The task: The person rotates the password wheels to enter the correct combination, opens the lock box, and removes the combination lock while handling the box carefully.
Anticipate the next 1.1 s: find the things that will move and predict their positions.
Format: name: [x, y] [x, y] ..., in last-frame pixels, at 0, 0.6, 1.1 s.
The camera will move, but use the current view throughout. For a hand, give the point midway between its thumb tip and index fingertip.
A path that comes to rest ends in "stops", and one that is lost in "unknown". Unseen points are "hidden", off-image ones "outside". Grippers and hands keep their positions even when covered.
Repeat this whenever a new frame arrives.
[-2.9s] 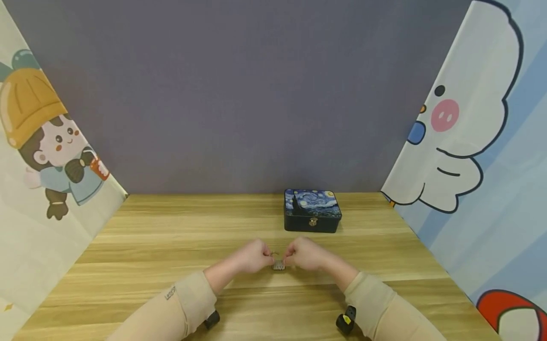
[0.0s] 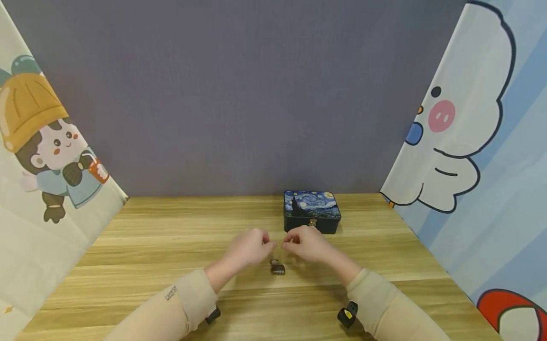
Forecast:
left hand: [273, 249] [275, 233] unknown
right hand: [286, 248] [288, 231] unknown

